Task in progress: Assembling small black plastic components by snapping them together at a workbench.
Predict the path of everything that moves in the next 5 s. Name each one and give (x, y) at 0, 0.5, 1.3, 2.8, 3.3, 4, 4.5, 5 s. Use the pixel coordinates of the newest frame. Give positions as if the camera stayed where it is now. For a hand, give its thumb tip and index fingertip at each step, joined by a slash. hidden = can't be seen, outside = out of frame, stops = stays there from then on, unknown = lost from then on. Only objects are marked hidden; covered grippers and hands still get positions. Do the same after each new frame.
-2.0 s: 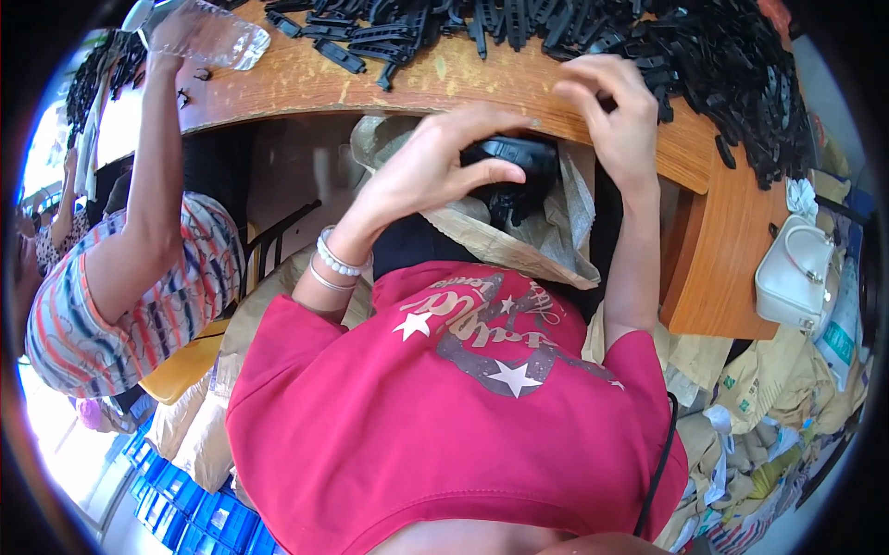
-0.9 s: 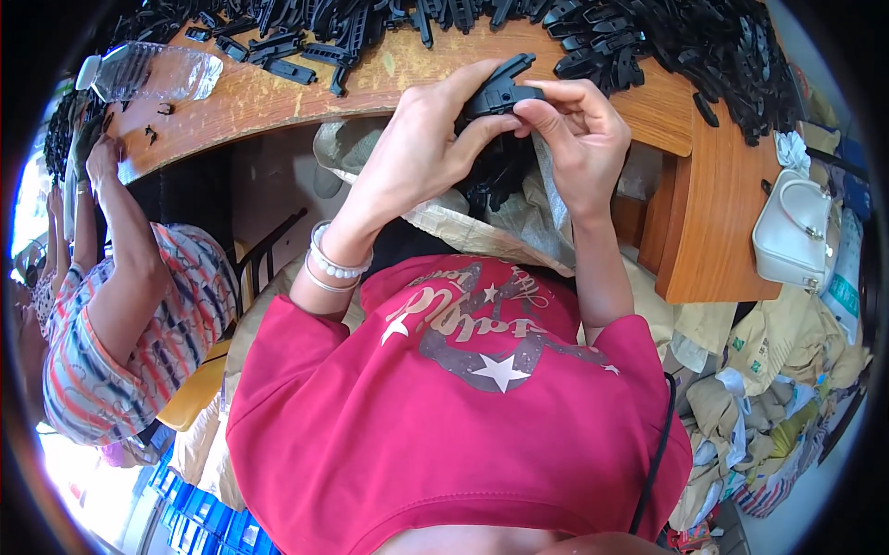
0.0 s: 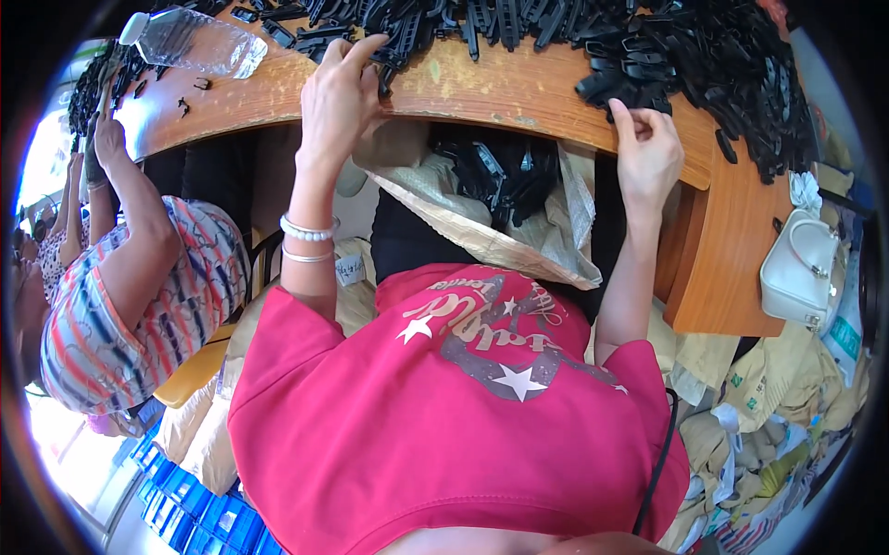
long black plastic lever: (369, 55) (466, 75) (578, 100) hidden hidden hidden hidden hidden
short black plastic cover: hidden (623, 95) (573, 130) hidden hidden hidden hidden hidden
long black plastic lever: (386, 79) (386, 79) (386, 79) (485, 93) (527, 97) (506, 126) hidden hidden
short black plastic cover: hidden hidden hidden (532, 105) (537, 118) (520, 136) hidden hidden
long black plastic lever: hidden hidden hidden (422, 40) (422, 40) (422, 40) (437, 44) (519, 74)
short black plastic cover: hidden hidden hidden (561, 61) (561, 61) (561, 61) (579, 55) (528, 101)
left hand: (372, 65)/(386, 40) (433, 68)/(441, 65) (553, 116)/(563, 97) (479, 110)/(490, 89) (508, 109)/(522, 103) (516, 163)/(521, 125) (424, 58)/(431, 39) (510, 95)/(515, 74)
right hand: (615, 104)/(629, 119) (615, 97)/(633, 93) (578, 139)/(580, 122) (536, 111)/(531, 76) (553, 128)/(546, 103) (539, 138)/(545, 114) (568, 60)/(571, 35) (545, 111)/(546, 90)

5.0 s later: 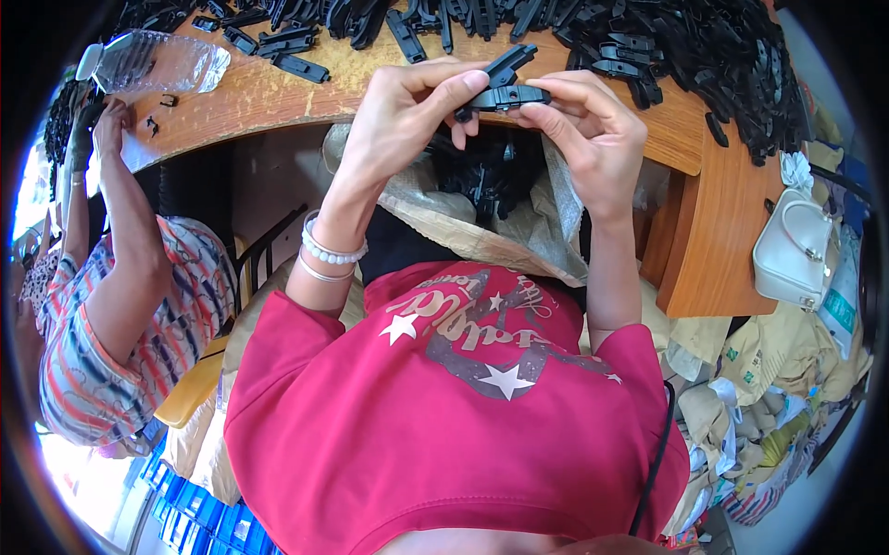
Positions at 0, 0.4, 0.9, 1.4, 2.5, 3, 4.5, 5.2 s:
long black plastic lever: (500, 68) (518, 98) hidden hidden hidden hidden hidden hidden
long black plastic lever: (404, 36) (404, 36) (405, 37) (428, 76) (503, 126) hidden hidden hidden
short black plastic cover: hidden hidden (588, 72) (596, 72) (503, 137) hidden hidden hidden
long black plastic lever: hidden hidden hidden hidden hidden (401, 23) (539, 98) hidden
short black plastic cover: hidden hidden hidden (569, 74) (569, 74) (603, 86) (546, 118) hidden
left hand: (491, 91)/(495, 67) (502, 129)/(503, 86) (436, 46)/(410, 49) (435, 69)/(428, 66) (470, 76)/(468, 52) (389, 32)/(395, 21) (539, 132)/(541, 92) (447, 38)/(462, 16)
right hand: (529, 106)/(530, 83) (529, 121)/(544, 80) (574, 70)/(590, 76) (592, 87)/(598, 69) (554, 102)/(579, 83) (600, 87)/(607, 68) (560, 123)/(576, 81) (615, 80)/(629, 67)

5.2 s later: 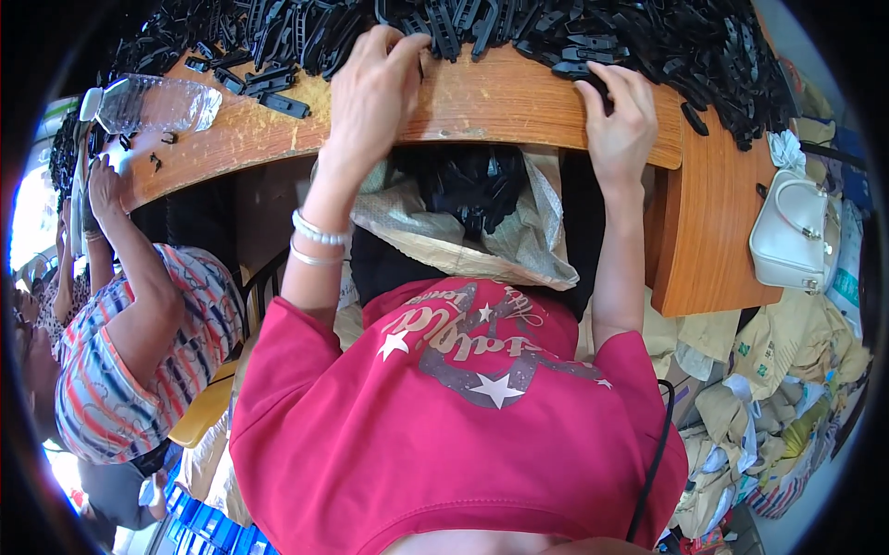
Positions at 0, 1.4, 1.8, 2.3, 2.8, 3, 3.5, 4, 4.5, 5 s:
long black plastic lever: hidden (432, 88) (504, 77) (511, 100) (473, 134) hidden hidden hidden hidden hidden
short black plastic cover: hidden (528, 102) (510, 116) (517, 117) (486, 143) hidden hidden hidden hidden hidden
long black plastic lever: hidden hidden hidden (390, 87) (390, 87) (395, 95) (464, 97) (481, 117) hidden hidden
short black plastic cover: hidden hidden hidden hidden (532, 60) (536, 62) (470, 125) (488, 129) hidden hidden
left hand: (414, 64)/(425, 42) (407, 90)/(433, 68) (483, 88)/(490, 73) (504, 129)/(507, 91) (482, 147)/(484, 123) (406, 64)/(390, 66) (455, 98)/(460, 94) (483, 146)/(484, 107) (410, 45)/(374, 55) (403, 64)/(390, 68)
right hand: (582, 83)/(594, 68) (549, 114)/(546, 94) (534, 126)/(531, 108) (543, 116)/(558, 77) (512, 113)/(527, 96) (532, 72)/(550, 65) (496, 131)/(490, 109) (508, 132)/(510, 99) (550, 73)/(557, 58) (576, 107)/(566, 84)

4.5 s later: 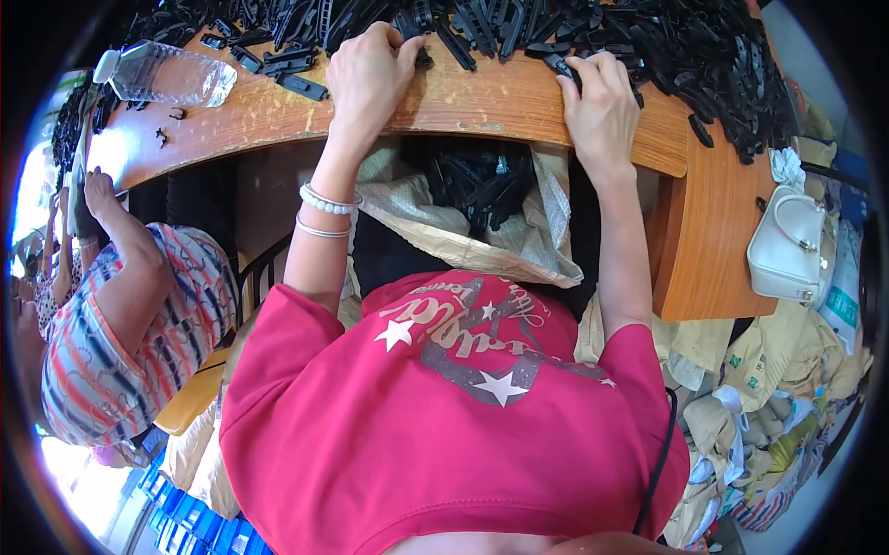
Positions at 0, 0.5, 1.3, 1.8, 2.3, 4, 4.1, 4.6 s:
long black plastic lever: (414, 44) (419, 43) (527, 113) (502, 157) hidden hidden hidden hidden
short black plastic cover: hidden (574, 102) (525, 132) (505, 168) hidden hidden hidden hidden
long black plastic lever: (456, 46) (456, 46) (456, 46) (456, 46) (468, 68) hidden hidden hidden
short black plastic cover: (560, 67) (560, 67) (560, 67) (573, 83) (542, 105) hidden hidden hidden
heap of black plastic levers: (410, 19) (410, 19) (410, 19) (410, 19) (410, 19) (410, 19) (410, 19) outside
left hand: (432, 37)/(394, 44) (424, 54)/(411, 58) (518, 148)/(519, 113) (497, 102)/(475, 92) (471, 76)/(463, 56) (411, 88)/(390, 42) (364, 47)/(335, 9) (407, 24)/outside
right hand: (565, 76)/(573, 62) (590, 109)/(583, 86) (540, 135)/(553, 91) (572, 104)/(581, 89) (562, 111)/(550, 94) (515, 141)/(516, 121) (497, 131)/(497, 113) (388, 125)/(351, 49)

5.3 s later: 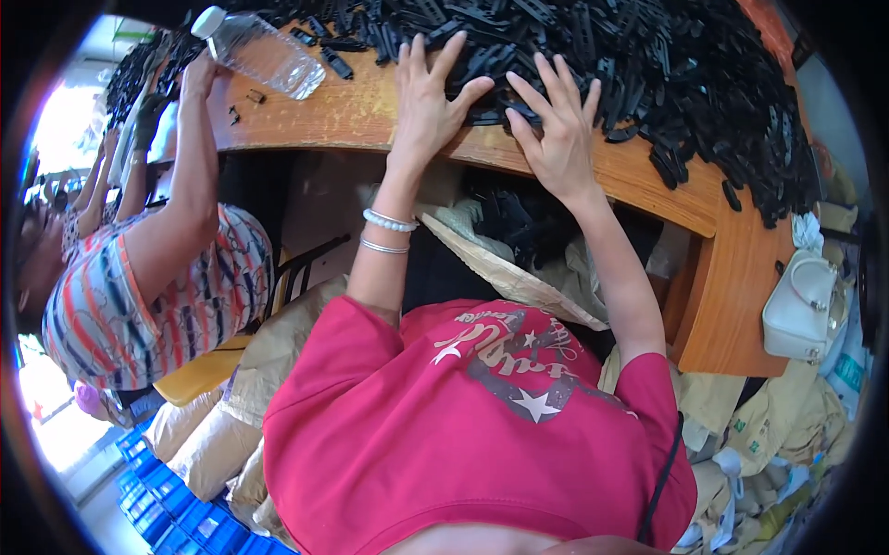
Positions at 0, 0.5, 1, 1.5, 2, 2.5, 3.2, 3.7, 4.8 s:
heap of black plastic levers: (507, 53) (526, 72) (543, 87) stops
long black plastic lever: hidden (532, 127) (546, 137) (575, 140) (600, 171) (582, 196) hidden hidden hidden
short black plastic cover: hidden hidden (615, 135) (609, 174) (606, 191) (587, 207) hidden hidden hidden
long black plastic lever: hidden hidden hidden (556, 135) (556, 135) (556, 135) (538, 143) (574, 143) (603, 183)
short black plastic cover: hidden hidden hidden hidden hidden hidden (635, 133) (646, 132) (589, 197)
left hand: (496, 88)/(470, 38) (514, 136)/(515, 120) (537, 142)/(539, 132) (569, 149)/(584, 142) (598, 193)/(602, 165) (590, 231)/(590, 190) (541, 171)/(513, 169) (560, 160)/(546, 152) (586, 216)/(591, 179)
right hand: (508, 115)/(507, 78) (542, 137)/(552, 110) (628, 141)/(624, 124) (618, 181)/(609, 156) (612, 203)/(617, 181) (610, 200)/(615, 190) (641, 146)/(643, 131) (650, 136)/(651, 104) (598, 202)/(610, 170)

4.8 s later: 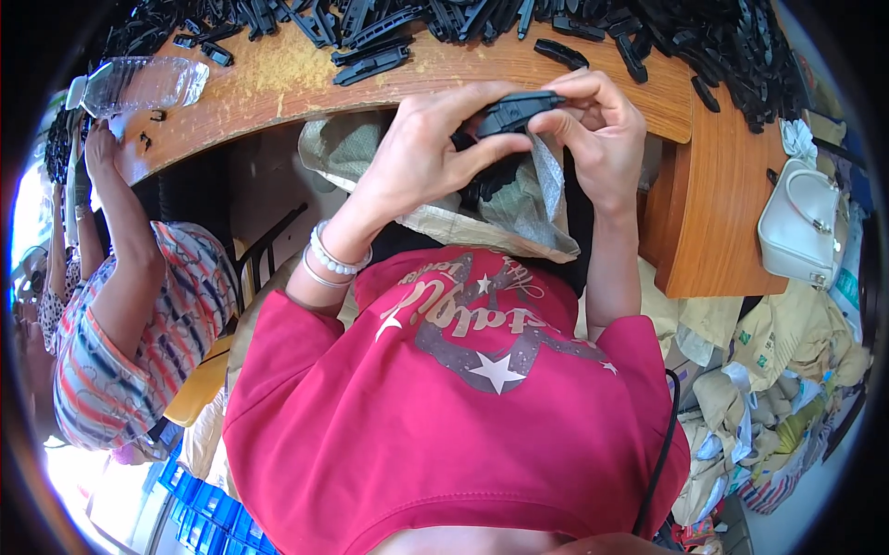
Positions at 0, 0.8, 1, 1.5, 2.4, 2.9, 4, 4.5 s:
long black plastic lever: hidden (514, 36) (533, 53) (523, 79) hidden hidden hidden hidden
short black plastic cover: (560, 53) (564, 83) (543, 88) (529, 93) hidden hidden hidden hidden
long black plastic lever: (371, 67) (371, 67) (371, 67) (371, 67) (385, 70) (509, 60) hidden hidden
short black plastic cover: hidden hidden hidden hidden (579, 46) (508, 91) hidden hidden
long black plastic lever: hidden hidden hidden hidden hidden (380, 31) (393, 26) (492, 71)
short black plastic cover: hidden hidden hidden hidden hidden (639, 64) (612, 63) (505, 106)
left hand: (515, 141)/(513, 96) (509, 29)/(505, 26) (528, 56)/(528, 51) (513, 110)/(524, 68) (401, 80)/(390, 70) (497, 68)/(504, 49) (398, 35)/(377, 16) (468, 43)/(493, 38)
right hand: (529, 122)/(539, 81) (578, 88)/(576, 65) (558, 98)/(559, 74) (542, 102)/(563, 62) (578, 61)/(581, 45) (529, 105)/(532, 80) (608, 62)/(626, 29) (532, 109)/(516, 92)

